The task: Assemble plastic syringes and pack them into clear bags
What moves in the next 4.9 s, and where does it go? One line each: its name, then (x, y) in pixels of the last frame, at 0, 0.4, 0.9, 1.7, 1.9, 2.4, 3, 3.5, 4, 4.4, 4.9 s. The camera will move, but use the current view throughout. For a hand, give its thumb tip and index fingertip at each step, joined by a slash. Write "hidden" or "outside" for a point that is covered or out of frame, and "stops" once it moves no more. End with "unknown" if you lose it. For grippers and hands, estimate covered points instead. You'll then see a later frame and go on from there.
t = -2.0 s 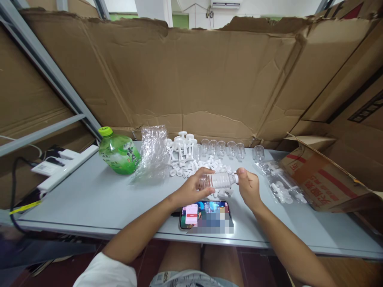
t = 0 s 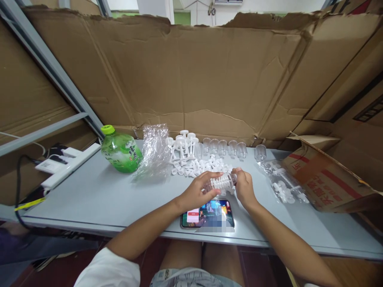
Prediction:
clear syringe barrel with white tip: (221, 183) (218, 175) (227, 165) (233, 159) (234, 159) (233, 160) (232, 161) (230, 162) (232, 164) (222, 169) (231, 167)
white syringe plunger with cap: hidden hidden hidden (181, 141) (182, 140) (183, 137) (182, 156) (187, 178) (189, 179) (203, 173) (209, 167)
left hand: (220, 191)/(223, 176) (217, 184)/(214, 161) (198, 163)/(198, 156) (194, 139)/(191, 135) (188, 140)/(183, 136) (181, 137)/(182, 134) (186, 160)/(179, 157) (189, 184)/(191, 175) (189, 183)/(198, 174) (205, 183)/(209, 165) (218, 173)/(215, 164)
right hand: (236, 167)/(235, 180) (234, 165)/(231, 177) (234, 164)/(232, 159) (237, 160)/(240, 153) (237, 160)/(239, 153) (236, 160)/(238, 153) (237, 160)/(237, 155) (236, 161)/(235, 155) (240, 165)/(234, 154) (230, 175)/(225, 161) (239, 173)/(235, 160)

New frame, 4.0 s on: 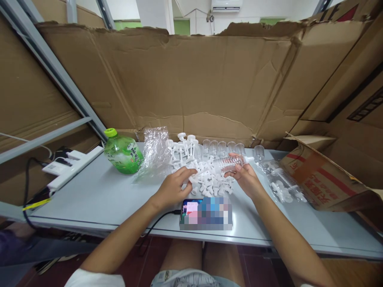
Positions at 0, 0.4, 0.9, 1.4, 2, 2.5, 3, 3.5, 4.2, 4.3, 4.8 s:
clear syringe barrel with white tip: (228, 163) (219, 168) (227, 166) (230, 170) (227, 167) (229, 170) (231, 166) (234, 171) (216, 146) (214, 147) (225, 150)
white syringe plunger with cap: (188, 179) (200, 172) (206, 167) (215, 176) (211, 172) (215, 173) (215, 167) (221, 176) (231, 163) (232, 164) (245, 163)
left hand: (187, 182)/(197, 174) (203, 182)/(207, 164) (215, 172)/(212, 164) (216, 168)/(212, 168) (220, 178)/(214, 169) (218, 184)/(222, 175) (225, 173)/(221, 161) (230, 182)/(226, 169) (228, 159)/(224, 151) (230, 159)/(225, 152) (220, 181)/(219, 166)
right hand: (236, 165)/(231, 154) (226, 174)/(222, 161) (234, 172)/(231, 160) (233, 172)/(229, 164) (232, 168)/(227, 164) (232, 164)/(225, 168) (237, 162)/(233, 166) (239, 161)/(235, 166) (227, 168)/(228, 164) (229, 166)/(230, 161) (246, 160)/(243, 163)

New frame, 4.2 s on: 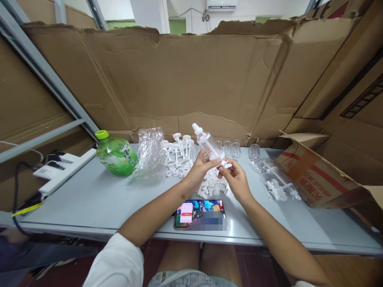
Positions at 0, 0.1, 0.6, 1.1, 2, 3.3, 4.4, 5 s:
clear syringe barrel with white tip: (209, 146) (207, 147) (219, 150) (216, 154) (212, 156) (201, 168) (201, 172) (197, 184)
white syringe plunger with cap: (224, 163) (225, 163) (238, 162) (234, 159) (231, 160) (217, 172) (217, 174) (222, 190)
clear plastic bag: hidden hidden (150, 155) (151, 155) (164, 150) (179, 152) (175, 162) (176, 159)
left hand: (221, 159)/(217, 151) (222, 159)/(218, 152) (213, 182)/(213, 166) (145, 179)/(150, 170) (160, 173)/(164, 163) (163, 179)/(161, 164) (161, 177)/(160, 169) (170, 169)/(172, 168)
right hand: (220, 168)/(222, 163) (223, 166)/(224, 161) (239, 159)/(236, 162) (236, 157)/(235, 159) (235, 158)/(234, 160) (215, 173)/(217, 174) (217, 171)/(218, 173) (224, 194)/(221, 188)

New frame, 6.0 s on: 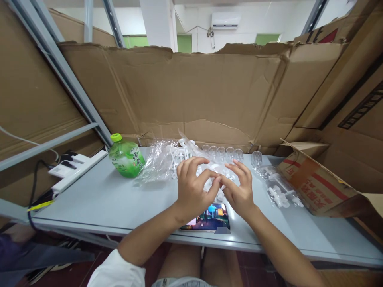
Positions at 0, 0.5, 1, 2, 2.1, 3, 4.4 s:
clear syringe barrel with white tip: (202, 162) (205, 167) (204, 172) (204, 175) (203, 177) (203, 185) (199, 196)
white syringe plunger with cap: (217, 180) (227, 170) (229, 173) (220, 173) (219, 174) (221, 177) (214, 187)
clear plastic bag: (196, 155) (204, 161) (209, 167) (209, 171) (209, 172) (208, 180) (206, 192)
left hand: (216, 177)/(217, 177) (210, 168)/(218, 152) (202, 153)/(200, 156) (200, 162)/(200, 164) (200, 163)/(200, 165) (200, 165)/(200, 167) (218, 171)/(223, 180)
right hand: (226, 181)/(217, 178) (229, 173)/(226, 169) (244, 174)/(234, 162) (237, 177)/(238, 179) (236, 180)/(236, 183) (235, 177)/(238, 178) (243, 179)/(248, 179)

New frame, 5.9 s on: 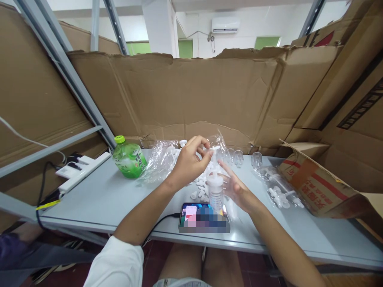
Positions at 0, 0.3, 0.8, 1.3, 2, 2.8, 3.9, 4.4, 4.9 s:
clear syringe barrel with white tip: (216, 197) (219, 197) (221, 186) (212, 173) (252, 171) (247, 167) (243, 170) (236, 171) (231, 173)
white syringe plunger with cap: (215, 174) (215, 176) (225, 166) (225, 159) (250, 164) (239, 162) (235, 163) (230, 167) (224, 170)
clear plastic bag: (217, 173) (221, 176) (228, 167) (224, 157) (245, 168) (232, 159) (227, 162) (219, 168) (216, 169)
small white nozzle tips: hidden hidden hidden hidden hidden hidden (200, 175) (193, 167) (196, 165)
left hand: (211, 153)/(210, 151) (207, 151)/(199, 142) (230, 220)/(221, 184) (202, 172)/(206, 162) (194, 171)/(198, 169) (199, 184)/(204, 181) (198, 177)/(202, 179) (191, 166)/(196, 166) (196, 164)/(199, 163)
right hand: (236, 182)/(219, 162) (228, 179)/(218, 165) (247, 162)/(232, 155) (228, 172)/(230, 159) (241, 170)/(250, 157) (240, 169)/(245, 157) (236, 171)/(239, 159) (235, 173)/(232, 161) (230, 176)/(226, 164)

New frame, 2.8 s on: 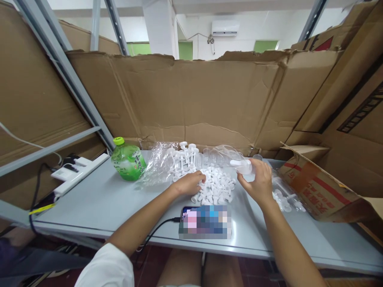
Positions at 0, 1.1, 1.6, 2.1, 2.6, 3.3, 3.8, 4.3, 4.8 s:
clear syringe barrel with white tip: (249, 171) (245, 173) (238, 174) (232, 176) (230, 178) (240, 174) (247, 172) stops
white syringe plunger with cap: (241, 165) (236, 167) (231, 170) (225, 173) (224, 175) (234, 166) (246, 160) (249, 157) (251, 155)
clear plastic bag: (233, 162) (228, 165) (220, 172) (217, 172) (217, 172) (228, 162) (244, 156) (247, 153) (247, 157)
small white nozzle tips: hidden (200, 178) (195, 170) (197, 168) (202, 166) (218, 157) (224, 167) (230, 177) (237, 189)
left hand: (199, 188)/(205, 184) (198, 180)/(202, 182) (192, 169)/(198, 170) (197, 167)/(200, 166) (203, 167)/(202, 164) (190, 152)/(201, 149) (196, 190)/(203, 183) (198, 195)/(204, 187) (200, 193)/(204, 189)
right hand: (241, 172)/(246, 161) (238, 174)/(241, 162) (236, 176)/(233, 164) (232, 180)/(227, 168) (229, 182)/(226, 169) (232, 178)/(236, 165) (240, 172)/(247, 160) (242, 170)/(249, 159) (251, 162)/(246, 163)

